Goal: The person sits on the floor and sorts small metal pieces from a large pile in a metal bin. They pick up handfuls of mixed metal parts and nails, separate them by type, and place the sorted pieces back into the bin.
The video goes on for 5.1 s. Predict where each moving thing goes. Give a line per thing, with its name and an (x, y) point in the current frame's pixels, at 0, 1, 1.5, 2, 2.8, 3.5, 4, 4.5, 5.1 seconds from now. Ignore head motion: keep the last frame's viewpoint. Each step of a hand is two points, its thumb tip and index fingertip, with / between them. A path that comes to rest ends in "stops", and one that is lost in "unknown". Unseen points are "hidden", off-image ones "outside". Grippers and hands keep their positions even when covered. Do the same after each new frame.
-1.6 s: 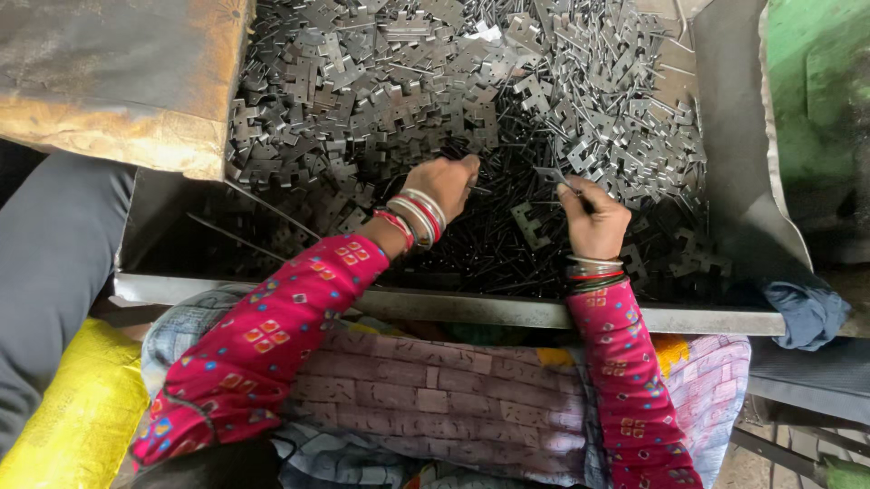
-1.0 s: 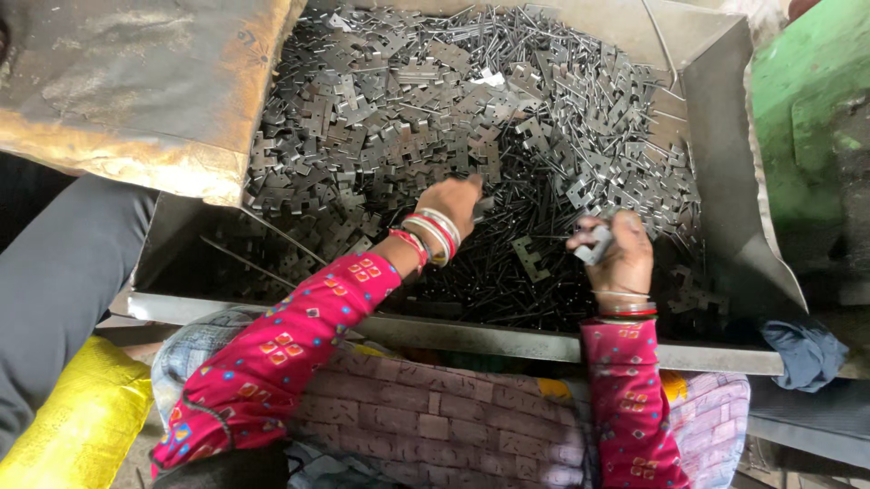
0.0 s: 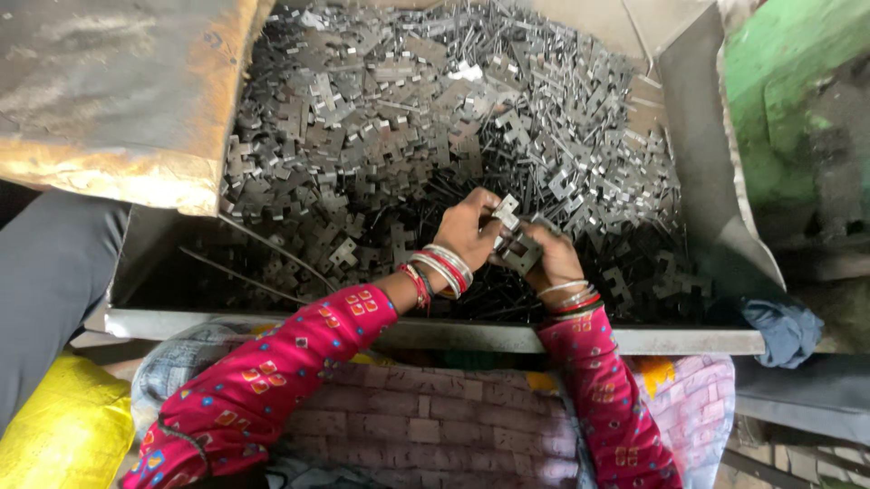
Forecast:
notched metal hinge leaf: (506, 213) (474, 214) (475, 210) (490, 240) outside (67, 66) stops
notched metal hinge leaf: (522, 249) (516, 258) (525, 246) (510, 232) outside (90, 72) stops
left hand: (495, 218)/(494, 204) (472, 224)/(468, 211) (481, 227)/(470, 206) (502, 272)/(500, 249) (184, 16)/(178, 1) (409, 210)/(407, 205) (426, 256)/(427, 244) (416, 258)/(416, 225) (420, 255)/(417, 240)
right hand: (529, 225)/(514, 220) (505, 236)/(489, 234) (519, 229)/(507, 228) (533, 211)/(488, 230) (486, 246)/(507, 226) (510, 237)/(520, 224) (562, 200)/(552, 204) (467, 278)/(471, 252) (468, 272)/(473, 252)

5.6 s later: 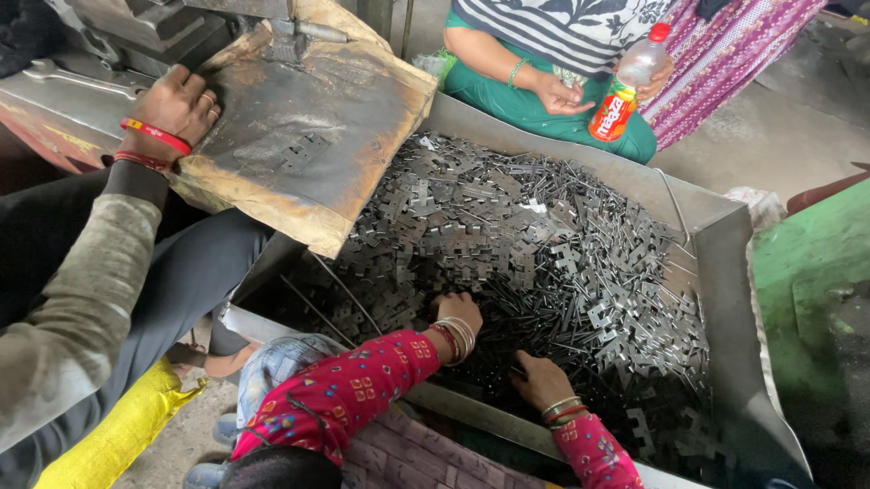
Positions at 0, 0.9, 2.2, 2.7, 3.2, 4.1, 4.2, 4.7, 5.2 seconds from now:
notched metal hinge leaf: hidden (604, 351) hidden (299, 132) (292, 138) (279, 150) stops
notched metal hinge leaf: hidden (519, 334) hidden (290, 127) (282, 133) (268, 145) stops
notched metal hinge leaf: hidden hidden hidden hidden hidden (510, 316) (510, 303) (510, 295) (513, 313)
notched metal hinge leaf: hidden hidden hidden hidden hidden hidden hidden (617, 311) (555, 290)
left hand: (464, 326)/(463, 311) (524, 327)/(521, 319) (471, 240)/(473, 237) (280, 131)/(277, 120) (467, 295)/(463, 286) (514, 301)/(510, 296) (515, 286)/(509, 284) (511, 298)/(507, 288) (510, 318)/(508, 309)
right hand: (512, 375)/(518, 360) (596, 343)/(590, 343) (521, 348)/(519, 335) (495, 375)/(501, 360) (493, 377)/(501, 360) (601, 324)/(611, 304) (602, 321)/(611, 308) (643, 326)/(644, 312) (546, 293)/(560, 290)

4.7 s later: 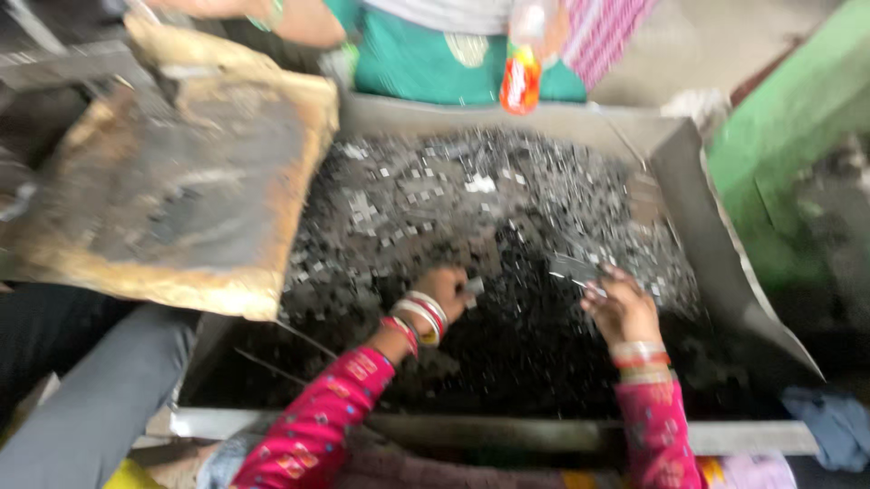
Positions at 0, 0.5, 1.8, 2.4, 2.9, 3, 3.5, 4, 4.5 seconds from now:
notched metal hinge leaf: (470, 287) (478, 304) (489, 270) (483, 265) (505, 301) (505, 295) (483, 295) (495, 313) (482, 292)
notched metal hinge leaf: (578, 270) (517, 264) (509, 307) (520, 314) (513, 304) (512, 299) (492, 296) (503, 314) (490, 292)
left hand: (472, 290)/(465, 280) (476, 311)/(472, 301) (482, 281)/(485, 266) (475, 275)/(480, 259) (509, 307)/(500, 278) (503, 309)/(501, 282) (484, 301)/(490, 287) (488, 320)/(496, 309) (466, 295)/(475, 280)
right hand: (606, 278)/(603, 264) (509, 269)/(522, 261) (513, 292)/(500, 286) (521, 294)/(501, 287) (521, 281)/(499, 284) (519, 283)/(494, 287) (563, 219)/(568, 215) (545, 179)/(632, 140) (556, 258)/(564, 254)

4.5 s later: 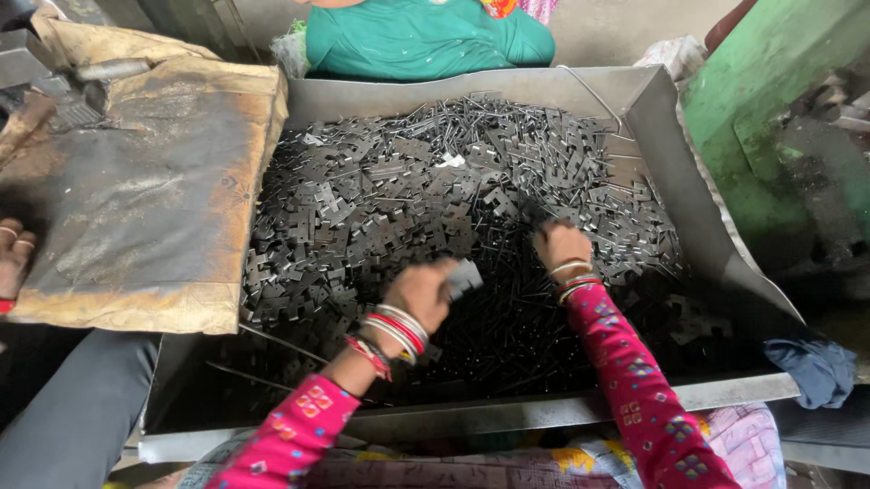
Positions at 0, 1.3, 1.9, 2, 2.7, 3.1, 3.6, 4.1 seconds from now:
notched metal hinge leaf: hidden hidden (451, 310) (459, 300) (436, 237) (471, 285) (421, 219) (143, 180)
notched metal hinge leaf: hidden (539, 228) (517, 240) (516, 231) (565, 231) (479, 284) (435, 222) (149, 182)
left hand: (442, 283)/(451, 266) (439, 329)/(438, 319) (443, 310)/(442, 303) (459, 300)/(454, 290) (435, 232)/(435, 228) (473, 291)/(461, 270) (409, 230)/(421, 214) (156, 191)/(148, 184)
right hand: (540, 230)/(549, 225) (536, 232)/(539, 222) (510, 236)/(513, 244) (503, 233)/(513, 234) (573, 208)/(569, 210) (490, 256)/(468, 265) (550, 246)/(567, 244) (569, 264)/(597, 263)

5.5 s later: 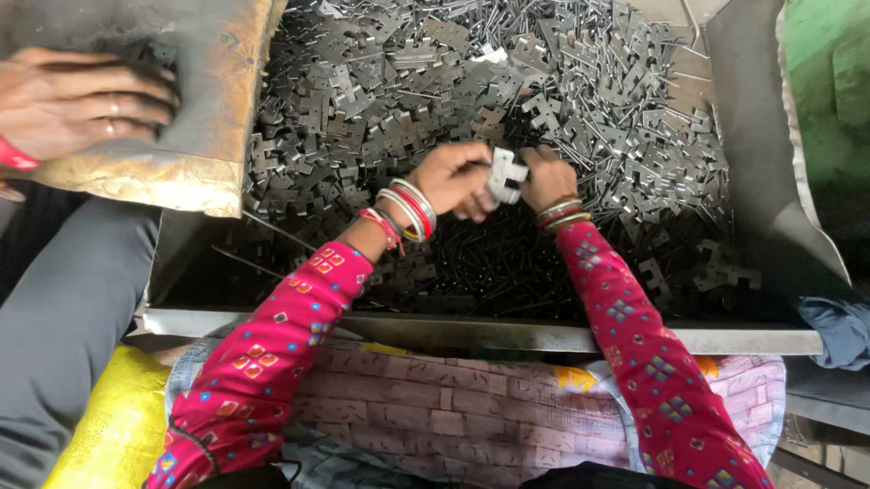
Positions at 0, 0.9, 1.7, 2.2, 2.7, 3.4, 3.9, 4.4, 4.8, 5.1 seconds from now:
notched metal hinge leaf: (506, 175) (478, 173) (130, 83) (130, 83) hidden hidden hidden hidden hidden hidden
notched metal hinge leaf: (534, 153) (489, 174) (150, 82) (150, 82) hidden hidden hidden hidden hidden hidden
notched metal hinge leaf: hidden hidden (550, 200) (648, 197) (528, 192) (598, 184) (484, 161) (168, 77) (125, 101) (125, 101)
notched metal hinge leaf: hidden hidden hidden hidden (443, 217) (458, 166) (476, 157) (156, 70) (104, 99) (104, 99)
notched metal hinge leaf: hidden hidden hidden hidden hidden hidden hidden hidden (630, 164) (701, 123)
left hand: (482, 173)/(489, 175) (472, 186)/(470, 174) (349, 96)/(335, 97) (429, 224)/(426, 227) (441, 214)/(436, 204) (472, 143)/(468, 142) (462, 170)/(470, 159) (154, 66)/(135, 61) (430, 204)/(422, 204) (437, 234)/(431, 228)
right hand: (524, 171)/(528, 154) (507, 168)/(480, 174) (536, 208)/(550, 197) (675, 159)/(664, 168) (517, 189)/(526, 180) (606, 152)/(599, 159) (525, 173)/(507, 174) (623, 176)/(649, 182) (617, 165)/(625, 161) (702, 150)/(704, 145)

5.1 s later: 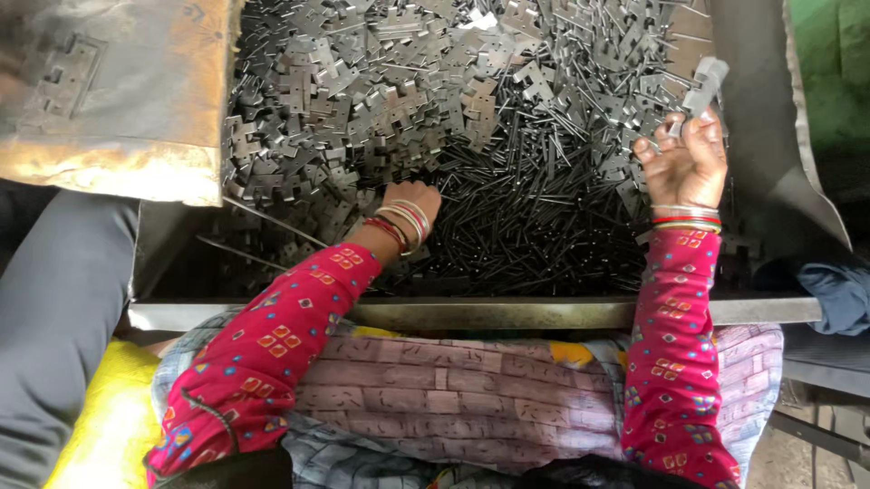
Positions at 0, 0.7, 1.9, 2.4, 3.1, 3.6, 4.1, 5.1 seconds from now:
notched metal hinge leaf: (700, 92) (505, 177) (366, 64) (250, 68) (62, 75) stops
notched metal hinge leaf: hidden (466, 177) (355, 61) (236, 65) (39, 71) stops
notched metal hinge leaf: hidden hidden hidden hidden (649, 120) (593, 145) (528, 140) hidden
notched metal hinge leaf: hidden hidden hidden hidden hidden (472, 191) (465, 120) outside
left hand: (425, 215)/(419, 209) (466, 146)/(461, 144) (354, 113)/(340, 115) (169, 44)/(155, 51) (432, 239)/(430, 233) (483, 184)/(478, 175) (445, 126)/(456, 104) (233, 40)/(225, 25)
right hand: (699, 122)/(701, 117) (503, 182)/(508, 171) (540, 147)/(545, 142) (607, 151)/(626, 154) (697, 113)/(692, 117) (606, 125)/(596, 129) (517, 143)/(537, 137) (477, 183)/(490, 167)

